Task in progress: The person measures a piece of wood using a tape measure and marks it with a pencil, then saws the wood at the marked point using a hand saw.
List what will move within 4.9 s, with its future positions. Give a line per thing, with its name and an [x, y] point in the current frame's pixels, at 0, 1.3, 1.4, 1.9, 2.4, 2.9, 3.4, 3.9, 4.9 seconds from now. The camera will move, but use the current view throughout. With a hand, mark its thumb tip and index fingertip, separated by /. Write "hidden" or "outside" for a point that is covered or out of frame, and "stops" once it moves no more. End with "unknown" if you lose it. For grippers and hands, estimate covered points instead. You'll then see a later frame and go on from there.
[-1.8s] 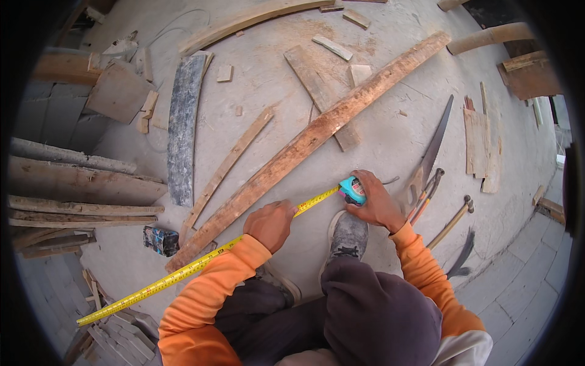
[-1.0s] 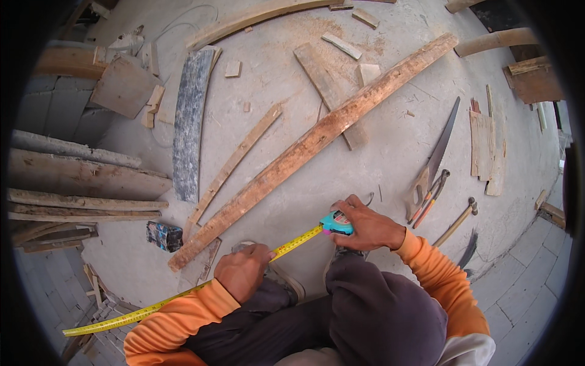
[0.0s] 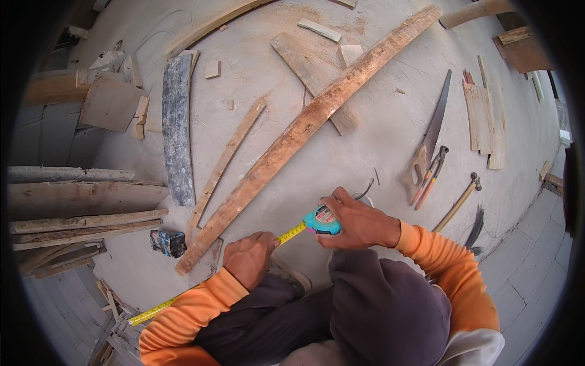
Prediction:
turquoise tape measure: [323, 221] [408, 216] [440, 228] [445, 227] stops
long reddish wooden beam: [309, 120] [309, 120] [309, 120] [304, 112] [300, 98] [328, 131] [330, 146] [317, 121] [318, 108]
short flat grey-brown plank: [313, 81] [313, 81] [313, 81] [313, 81] [325, 89] [324, 97] [327, 109] stops
hand saw with wooden handle: [430, 140] [430, 140] [430, 140] [430, 140] [430, 140] [430, 140] [430, 140] [428, 142] [386, 105]
left hand: [276, 244]/[270, 247] [318, 179]/[320, 153] [313, 158]/[305, 127] [290, 148]/[281, 122] [279, 145]/[271, 116] [305, 157]/[305, 139] [316, 159]/[322, 151] [311, 149]/[301, 120] [316, 132]/[300, 110]
right hand: [321, 241]/[325, 203] [398, 222]/[419, 207] [428, 227]/[450, 222] [441, 210]/[463, 203] [333, 124]/[347, 100] [346, 151]/[361, 124] [387, 173]/[408, 150] [397, 186]/[415, 169] [421, 169]/[429, 148]

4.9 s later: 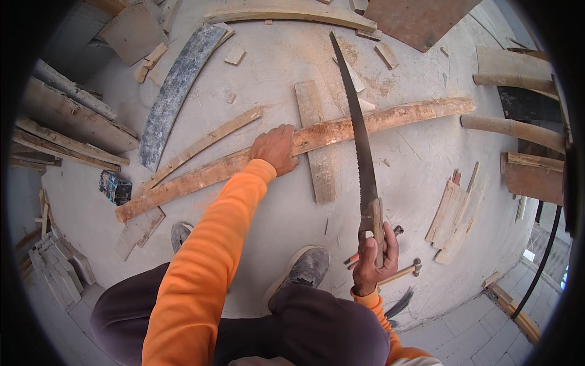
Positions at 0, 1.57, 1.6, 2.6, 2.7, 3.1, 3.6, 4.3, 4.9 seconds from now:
hand saw with wooden handle: [367, 169] [338, 184] [337, 184] [335, 184] [335, 181] [335, 183] [338, 185] stops
left hand: [293, 159]/[290, 133] [314, 126]/[284, 130] [315, 125]/[285, 130] [317, 125]/[288, 131] [317, 125]/[287, 131] [317, 125]/[289, 130] [316, 121]/[298, 128] [318, 124]/[291, 133] [319, 126]/[290, 132]
right hand: [369, 239]/[386, 223] [342, 225]/[353, 211] [342, 225]/[353, 211] [341, 226]/[351, 211] [340, 224]/[351, 208] [340, 224]/[351, 209] [345, 228]/[354, 212] stops

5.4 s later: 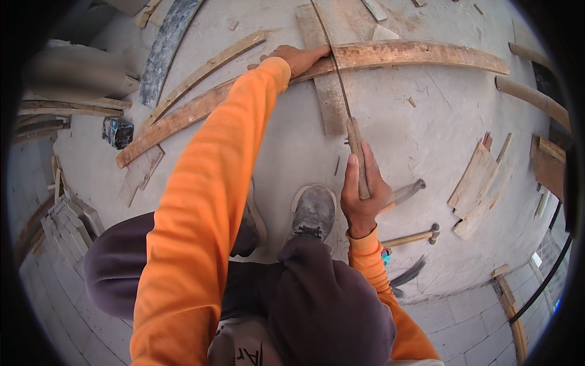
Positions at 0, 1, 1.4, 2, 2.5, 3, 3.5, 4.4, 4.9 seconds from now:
hand saw with wooden handle: [347, 107] [349, 135] [356, 135] [338, 86] [342, 86] [347, 102] [348, 125] [358, 150] [359, 138]
left hand: [331, 53]/[300, 63] [323, 52]/[295, 62] [333, 54]/[304, 62] [325, 52]/[297, 64] [330, 55]/[296, 66] [326, 57]/[293, 66] [322, 65]/[288, 60] [325, 65]/[294, 65] [329, 64]/[298, 62]
right hand: [351, 160]/[366, 142] [351, 182]/[365, 165] [359, 186]/[372, 170] [350, 140]/[361, 123] [348, 135]/[359, 117] [358, 153]/[368, 135] [355, 176]/[367, 158] [361, 196]/[372, 180] [362, 193]/[375, 177]

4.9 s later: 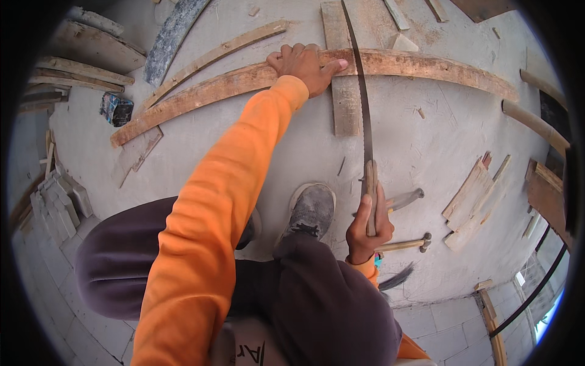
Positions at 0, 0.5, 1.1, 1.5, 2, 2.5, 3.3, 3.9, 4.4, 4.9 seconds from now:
hand saw with wooden handle: [367, 142] [360, 100] [359, 89] [357, 68] [349, 69] [352, 80] [356, 64] [363, 117] [368, 145] [369, 168]
left hand: [345, 66]/[313, 59] [338, 64]/[305, 59] [320, 37]/[310, 59] [321, 42]/[316, 61] [316, 42]/[306, 61] [317, 46]/[311, 64] [323, 42]/[313, 58] stops
right hand: [365, 196]/[379, 181] [363, 153]/[375, 136] [365, 138]/[376, 123] [365, 115]/[375, 101] [357, 116]/[367, 101] [358, 130]/[369, 115] [364, 119]/[374, 106] [367, 169]/[376, 154] [368, 199]/[373, 185] [369, 220]/[374, 205]

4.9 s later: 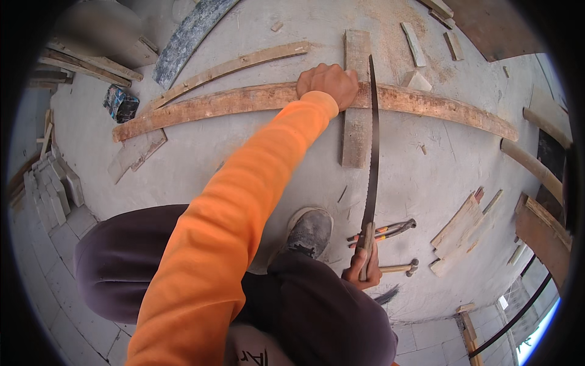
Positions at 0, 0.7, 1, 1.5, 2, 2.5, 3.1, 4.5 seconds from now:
hand saw with wooden handle: [371, 199] [371, 99] [373, 198] [376, 179] [375, 155] [374, 133] [373, 103] [371, 101]
right hand: [365, 248]/[371, 234] [373, 157]/[384, 145] [366, 243]/[374, 228] [371, 220]/[380, 206] [372, 204]/[381, 192] [373, 181]/[382, 171] [374, 158]/[382, 146] [376, 149]/[384, 138]

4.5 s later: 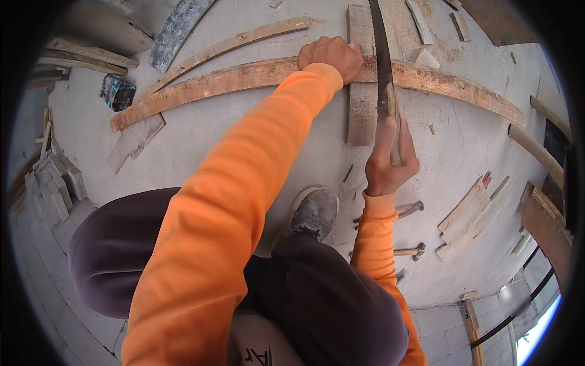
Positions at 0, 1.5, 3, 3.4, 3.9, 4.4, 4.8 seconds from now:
hand saw with wooden handle: [385, 76] [386, 120] [385, 150] [383, 115] [384, 136] [386, 143] [377, 93]
right hand: [390, 128]/[398, 116] [388, 171]/[394, 157] [380, 200]/[386, 184] [385, 183]/[386, 174] [380, 191]/[389, 177] [383, 196]/[390, 181] [390, 151]/[397, 139]

